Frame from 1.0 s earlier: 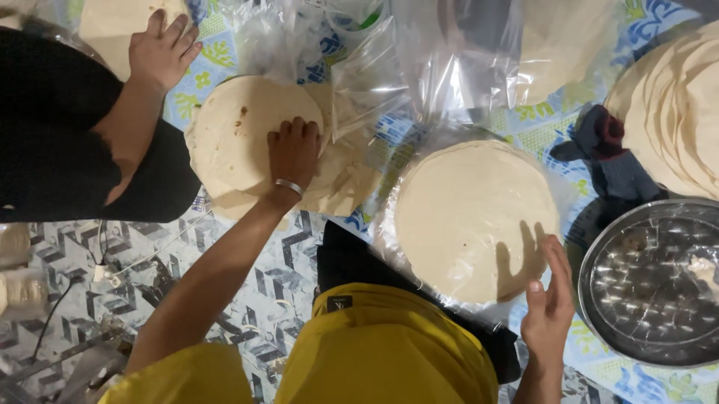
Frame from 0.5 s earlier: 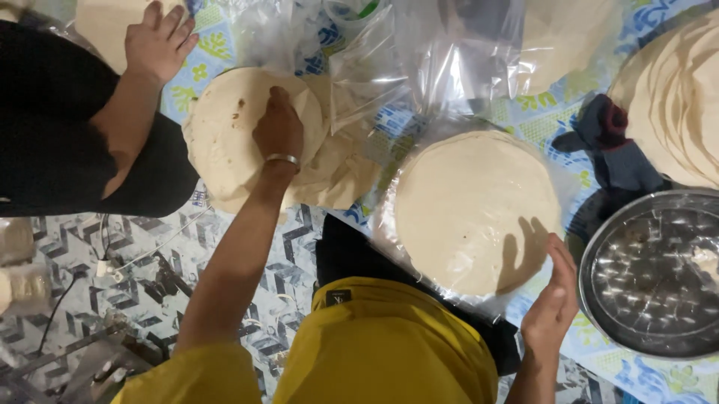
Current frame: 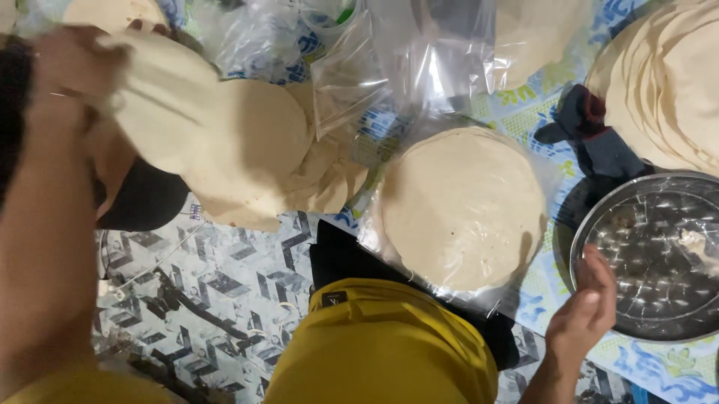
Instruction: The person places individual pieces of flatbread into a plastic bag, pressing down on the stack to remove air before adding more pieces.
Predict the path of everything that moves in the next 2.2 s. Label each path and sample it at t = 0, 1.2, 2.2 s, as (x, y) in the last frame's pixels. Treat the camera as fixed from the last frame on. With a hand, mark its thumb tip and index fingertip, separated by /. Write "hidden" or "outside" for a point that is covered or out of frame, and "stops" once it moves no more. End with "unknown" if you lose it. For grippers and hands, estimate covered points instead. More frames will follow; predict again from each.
round flatbread with brown spots: (171, 103) (476, 230) (481, 239)
left hand: (141, 65)/(128, 18) (436, 186)/(428, 174) (434, 105)/(417, 78)
right hand: (595, 287)/(585, 254) (554, 225)/(558, 225) (493, 249)/(525, 213)

